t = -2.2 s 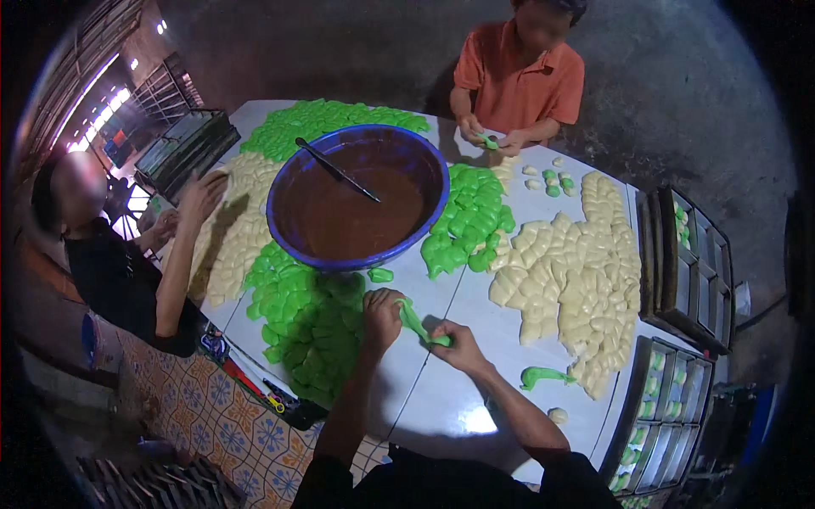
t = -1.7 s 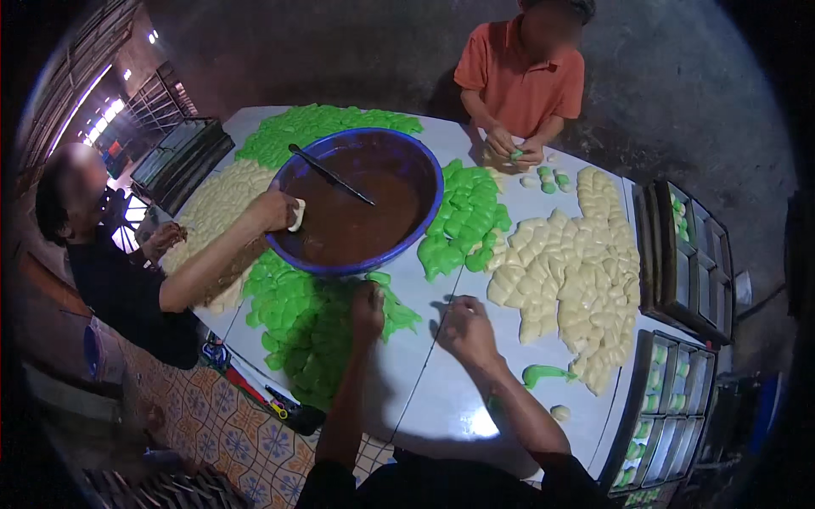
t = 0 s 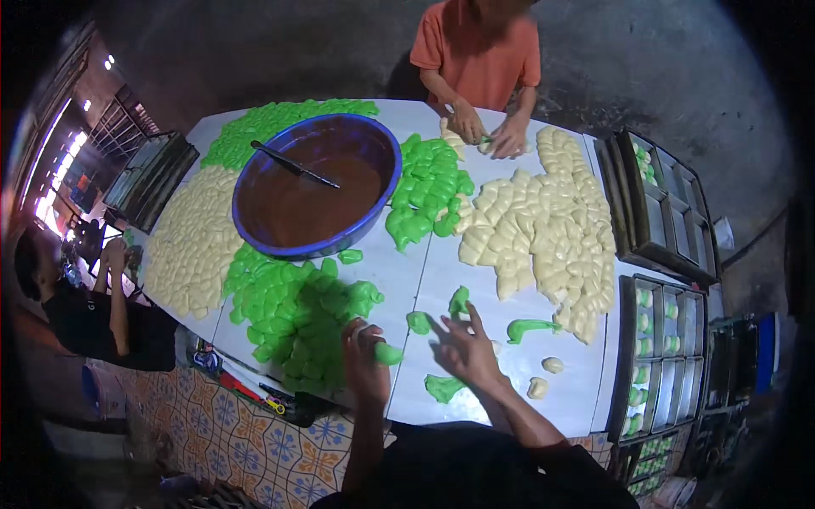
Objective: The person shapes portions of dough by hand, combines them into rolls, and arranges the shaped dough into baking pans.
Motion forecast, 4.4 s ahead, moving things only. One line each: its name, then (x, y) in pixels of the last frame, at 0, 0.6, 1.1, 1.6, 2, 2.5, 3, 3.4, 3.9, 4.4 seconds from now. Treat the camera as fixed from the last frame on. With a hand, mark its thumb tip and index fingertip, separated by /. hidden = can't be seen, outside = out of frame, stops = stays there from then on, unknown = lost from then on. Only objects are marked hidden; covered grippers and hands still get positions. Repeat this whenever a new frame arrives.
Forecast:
green dough piece: (387, 354) (453, 345) (431, 255) (444, 294) (454, 323) (473, 378) (484, 335) (478, 341) (610, 337) hidden
green and cream dough roll: (489, 352) (489, 352) (489, 352) (489, 352) (489, 352) (489, 352) (489, 352) (483, 359) (623, 341) hidden
left hand: (363, 338)/(365, 324) (450, 355)/(448, 342) (357, 233)/(411, 232) (367, 198)/(370, 215) (454, 335)/(449, 314) (470, 369)/(465, 364) (466, 391)/(459, 362) (382, 356)/(393, 356) (404, 340)/(425, 348) (421, 331)/(446, 339)
right hand: (444, 348)/(445, 317) (458, 341)/(450, 328) (484, 342)/(466, 282) (469, 310)/(471, 283) (465, 342)/(464, 323) (477, 369)/(478, 347) (489, 343)/(484, 318) (472, 365)/(477, 337) (603, 343)/(614, 323) (654, 317)/(668, 320)

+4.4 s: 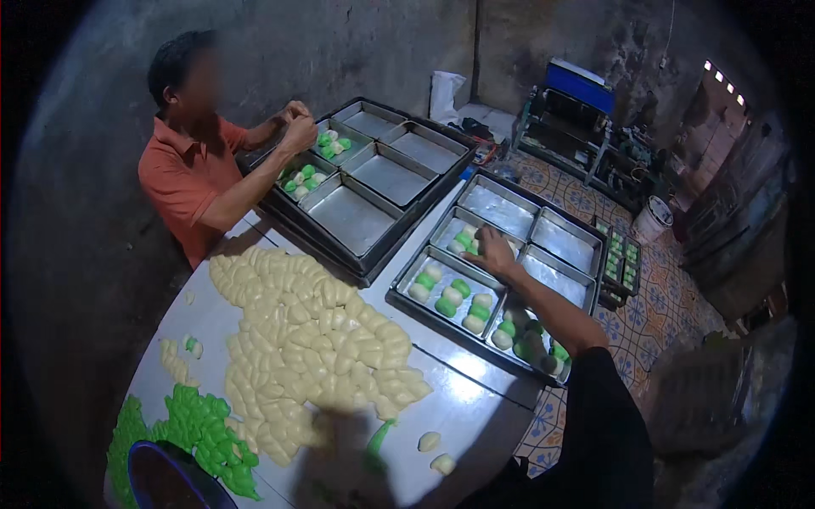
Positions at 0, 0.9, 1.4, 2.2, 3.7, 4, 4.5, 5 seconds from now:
green dough piece: hidden hidden (398, 503) outside outside outside (399, 505) (399, 505)
cream dough piece: (443, 464) (443, 464) (443, 464) (443, 464) (443, 464) (443, 464) (443, 459) outside
left hand: (342, 502)/(357, 493) (348, 506)/(366, 494) (379, 492)/(389, 476) outside outside outside outside outside
right hand: (478, 253)/(494, 231) (471, 238)/(470, 232) (417, 483)/(393, 471) outside outside outside/(371, 501) (449, 471)/(425, 463) outside

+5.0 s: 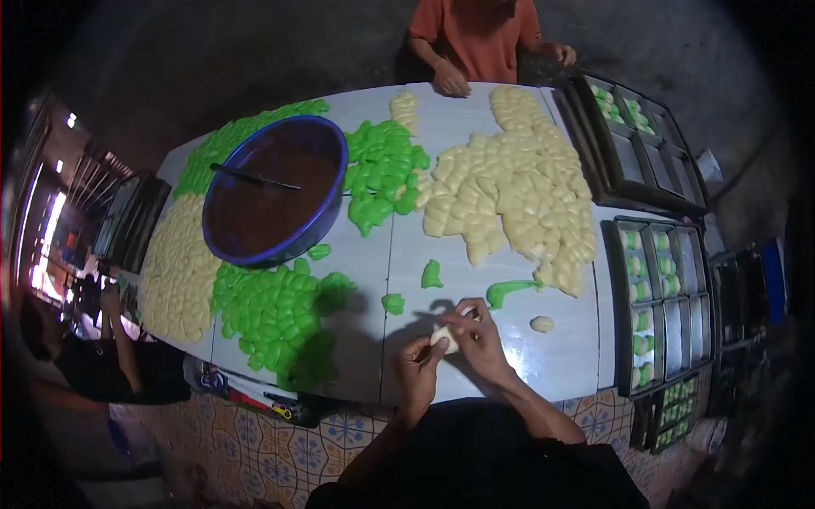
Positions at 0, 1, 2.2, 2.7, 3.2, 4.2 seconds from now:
long green dough piece: (507, 290) (507, 290) (507, 290) (492, 294) (522, 295) (439, 323)
cream dough piece: (444, 338) (359, 249) (472, 326) stops
left hand: (444, 343)/(444, 334) (313, 233)/(345, 240) (425, 349)/(423, 343) (426, 349)/(422, 341) (420, 339)/(421, 335) (428, 318)/(441, 297)
right hand: (449, 332)/(440, 318) (432, 294)/(428, 271) (468, 341)/(459, 324) (494, 303)/(493, 283) (523, 300)/(524, 292) (444, 335)/(446, 304)

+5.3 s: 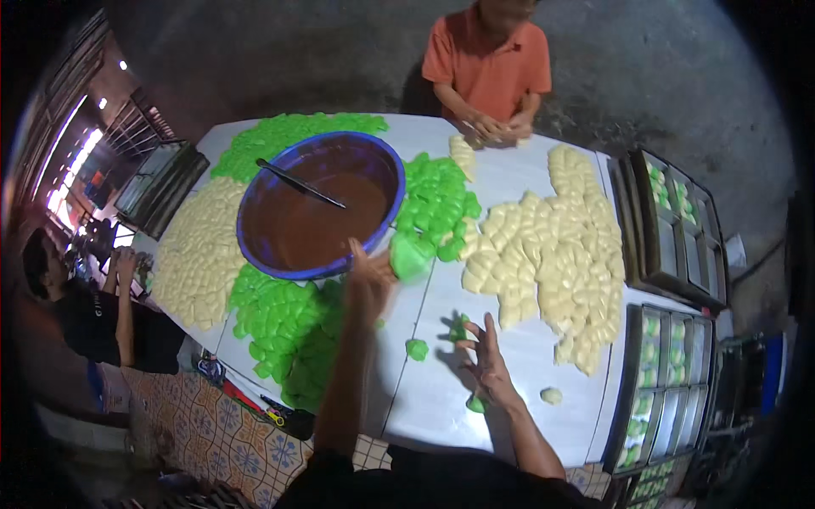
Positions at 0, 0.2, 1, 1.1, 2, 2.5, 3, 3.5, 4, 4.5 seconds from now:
long green dough piece: (409, 256) (324, 249) (468, 375) (475, 385) (479, 375) (592, 404) (657, 412) (671, 412) stops
green dough piece: (475, 403) (475, 403) (475, 403) (475, 403) (475, 403) (486, 411) (657, 415) (670, 417) stops
green dough piece: (458, 327) (458, 327) (458, 327) (458, 327) (458, 327) (418, 317) (459, 356) (463, 385) (483, 394) (447, 305)
left hand: (342, 241)/(395, 237) (330, 200)/(335, 223) (464, 385)/(462, 361) (465, 388)/(467, 374) (432, 350)/(429, 334) (418, 306)/(421, 305) (458, 317)/(485, 336) (462, 351)/(489, 353) (481, 393)/(482, 379) (385, 272)/(440, 271)
right hand: (486, 375)/(480, 312) (468, 365)/(476, 315) (472, 382)/(475, 365) (480, 383)/(481, 370) (488, 384)/(483, 366) (470, 409)/(478, 386) (651, 411)/(668, 402) (593, 403)/(608, 381) (494, 391)/(489, 377) (475, 406)/(478, 335)

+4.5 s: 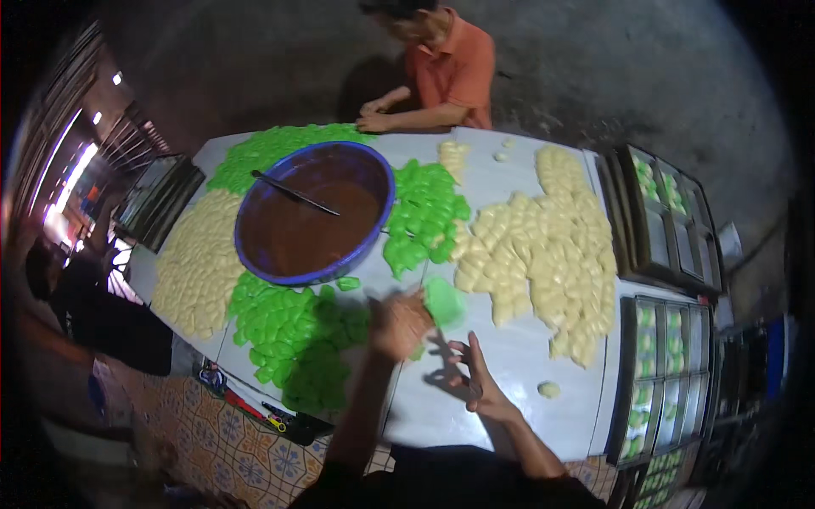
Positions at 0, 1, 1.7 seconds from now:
green dough piece: (442, 303) (465, 376) (491, 399)
left hand: (381, 273)/(435, 270) (459, 380)/(461, 366) (451, 402)/(451, 369)
right hand: (472, 399)/(473, 331) (472, 380)/(473, 364) (487, 405)/(481, 382)

